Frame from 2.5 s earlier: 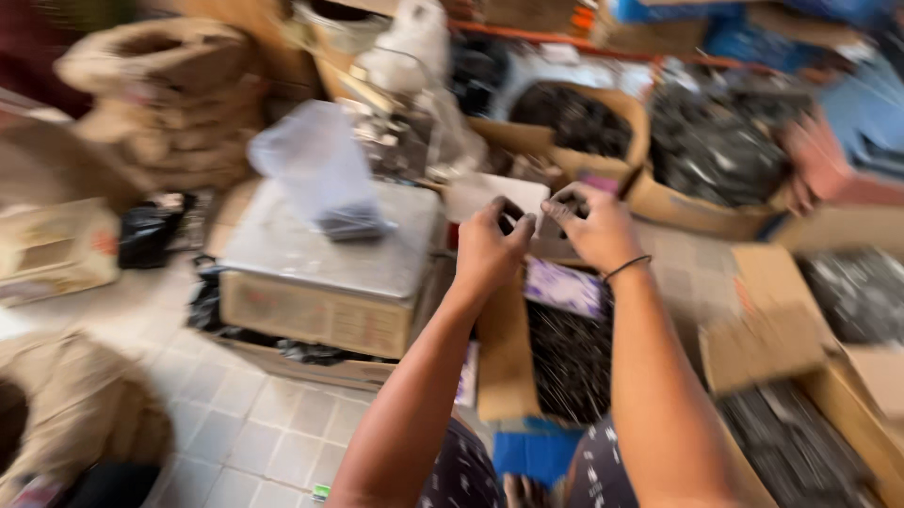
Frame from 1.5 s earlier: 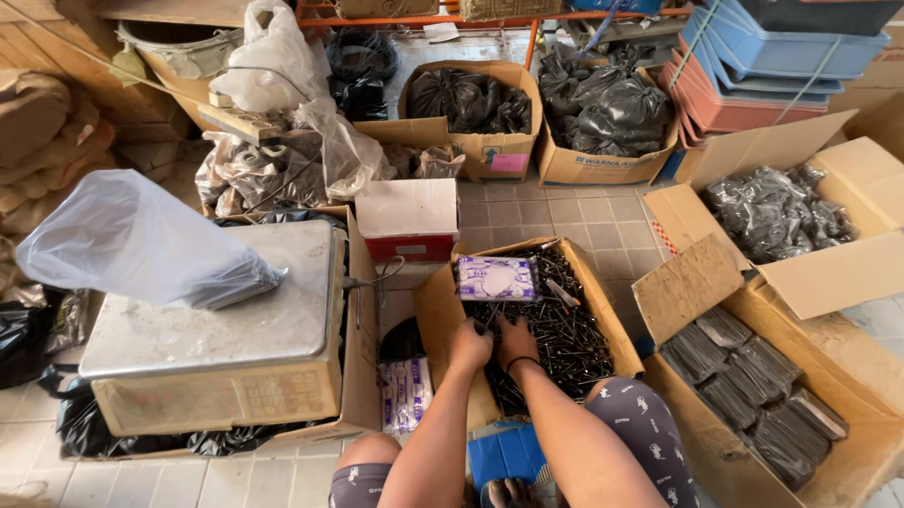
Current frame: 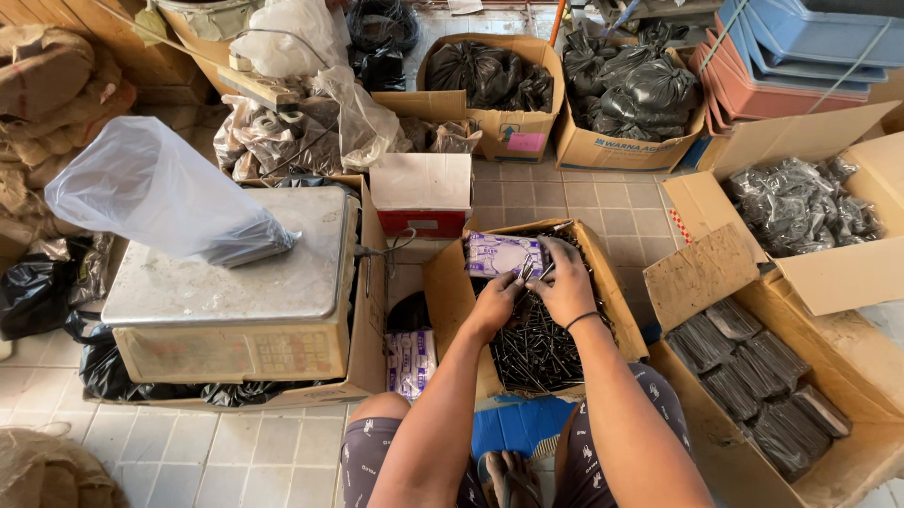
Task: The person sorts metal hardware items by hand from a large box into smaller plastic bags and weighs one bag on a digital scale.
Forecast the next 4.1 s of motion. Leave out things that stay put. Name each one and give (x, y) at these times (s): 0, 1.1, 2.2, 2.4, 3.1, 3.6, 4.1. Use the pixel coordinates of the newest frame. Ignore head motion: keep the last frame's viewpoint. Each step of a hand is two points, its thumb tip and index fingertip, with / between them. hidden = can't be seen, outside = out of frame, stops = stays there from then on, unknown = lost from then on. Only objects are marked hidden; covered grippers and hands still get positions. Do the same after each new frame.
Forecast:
clear plastic bag of nails: (172, 202) (172, 202) (172, 202) (176, 214) (180, 220) (173, 215) (186, 205)
handful of dark nails: (531, 270) (484, 258) (78, 131) (114, 161) (110, 166) (150, 143) hidden
left hand: (522, 278)/(530, 282) (471, 267)/(480, 283) (134, 240)/(125, 200) (92, 220)/(104, 219) (96, 231)/(91, 196) (106, 239)/(83, 189) (143, 229)/(117, 174)
right hand: (529, 277)/(541, 235) (474, 267)/(479, 258) (53, 140)/(43, 111) (131, 164)/(105, 155) (136, 186)/(144, 175) (120, 166)/(143, 145) (298, 136)/(339, 136)

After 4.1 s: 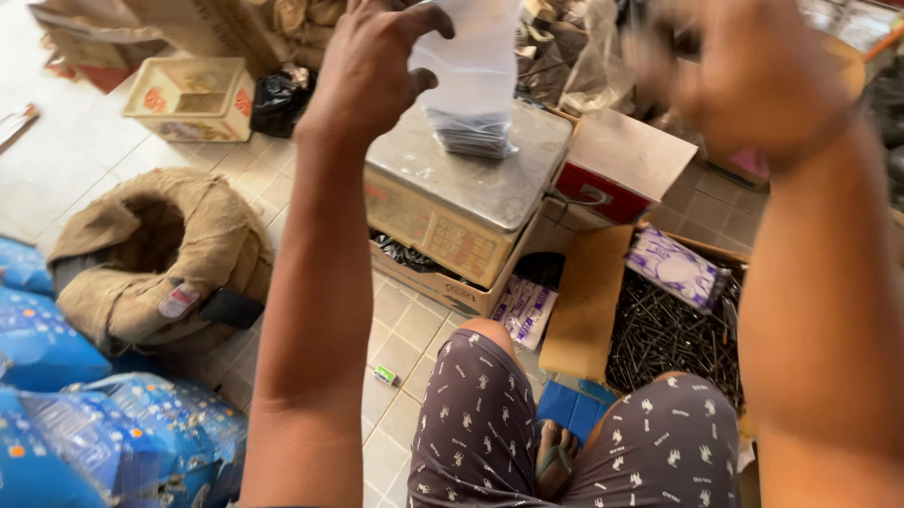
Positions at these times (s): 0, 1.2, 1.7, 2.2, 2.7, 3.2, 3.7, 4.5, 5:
clear plastic bag of nails: (470, 78) (443, 74) (449, 79) (443, 75) (439, 87) (460, 77) (481, 103) (649, 174) (768, 305)
left hand: (438, 85)/(447, 26) (426, 126)/(389, 73) (429, 134)/(427, 112) (425, 100)/(413, 97) (448, 120)/(425, 114) (433, 113)/(419, 74) (457, 88)/(454, 92) (658, 123)/(656, 86) (790, 275)/(802, 248)
right hand: (632, 48)/(667, 64) (446, 118)/(463, 107) (441, 117)/(464, 95) (446, 130)/(471, 101) (461, 163)/(477, 107) (459, 82)/(463, 80) (485, 50)/(485, 61) (735, 145)/(713, 128) (847, 297)/(845, 272)

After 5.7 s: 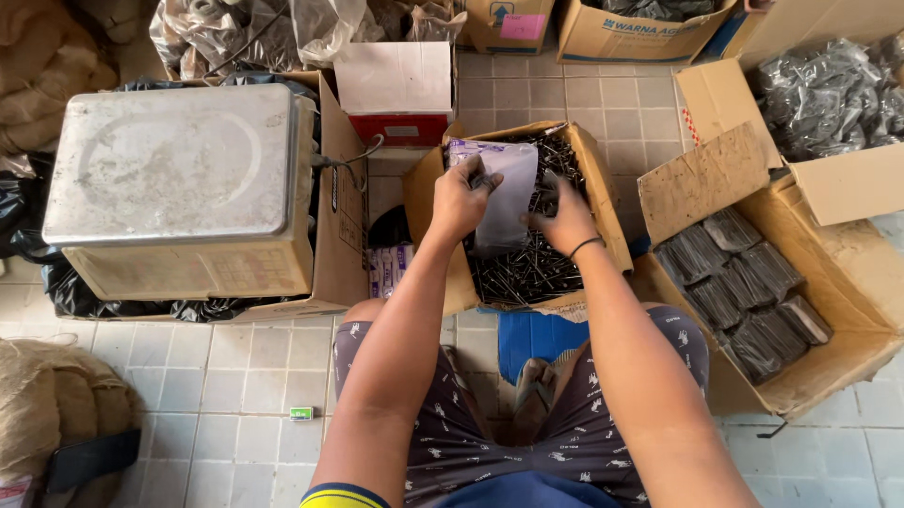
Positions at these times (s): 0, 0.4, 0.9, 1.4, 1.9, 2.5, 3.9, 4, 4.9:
clear plastic bag of nails: (503, 198) (493, 196) (495, 224) (494, 219) (496, 223) (490, 196) (492, 200) (496, 199) (506, 196)
left hand: (502, 178)/(488, 179) (476, 233)/(470, 228) (481, 248)/(471, 245) (484, 242)/(470, 239) (474, 245)/(472, 234) (496, 243)/(479, 219) (494, 224)/(491, 211) (493, 219)/(494, 211) (501, 199)/(490, 194)
right hand: (522, 215)/(542, 184) (513, 251)/(533, 222) (508, 255)/(526, 227) (520, 236)/(530, 234) (500, 246)/(525, 232) (497, 222)/(507, 210) (506, 212)/(508, 205) (514, 207)/(514, 201) (520, 189)/(531, 177)

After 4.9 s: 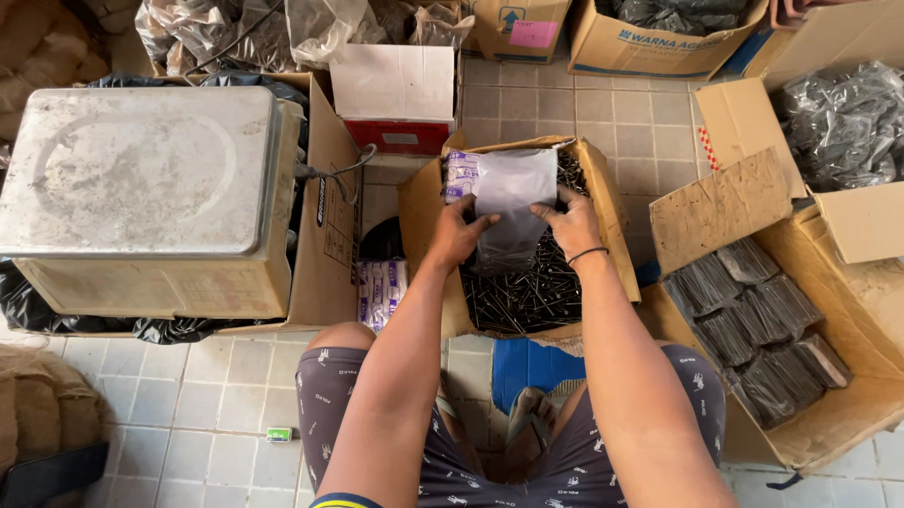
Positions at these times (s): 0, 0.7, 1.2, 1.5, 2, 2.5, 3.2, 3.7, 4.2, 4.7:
clear plastic bag of nails: (511, 212) (510, 205) (512, 245) (504, 234) (510, 234) (509, 238) (516, 233) stops
left hand: (506, 215)/(495, 209) (497, 227)/(502, 213) (471, 225)/(492, 227) (466, 215)/(493, 200) (477, 207)/(481, 194) (506, 244)/(494, 222) (518, 226)/(505, 205) (505, 210)/(500, 208) (495, 204)/(494, 203) (513, 239)/(502, 221)
right hand: (526, 205)/(539, 192) (523, 214)/(529, 204) (549, 206)/(545, 203) (507, 231)/(536, 225) (523, 228)/(541, 216) (517, 235)/(529, 221) (521, 225)/(535, 216) (544, 212)/(552, 217) (519, 237)/(530, 218) (529, 233)/(540, 224)

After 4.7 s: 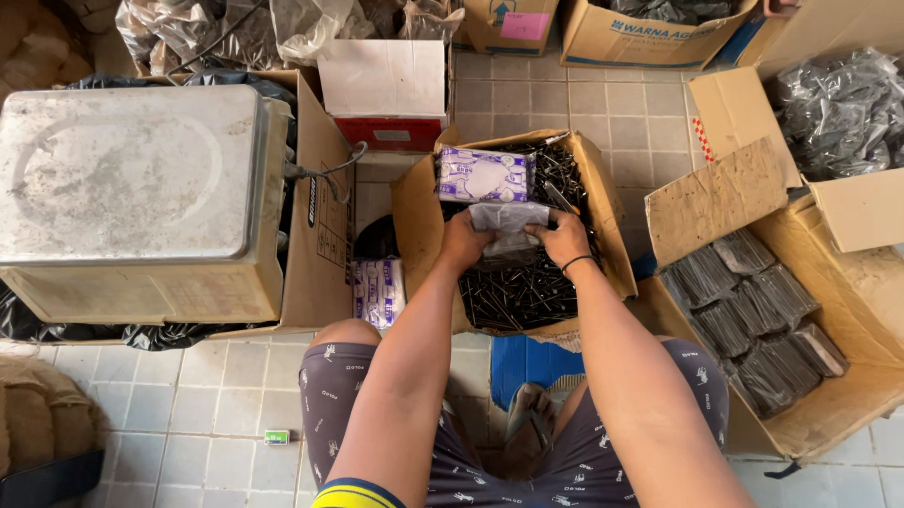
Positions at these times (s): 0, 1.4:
right hand: (519, 225)/(531, 216) (502, 242)/(520, 206)

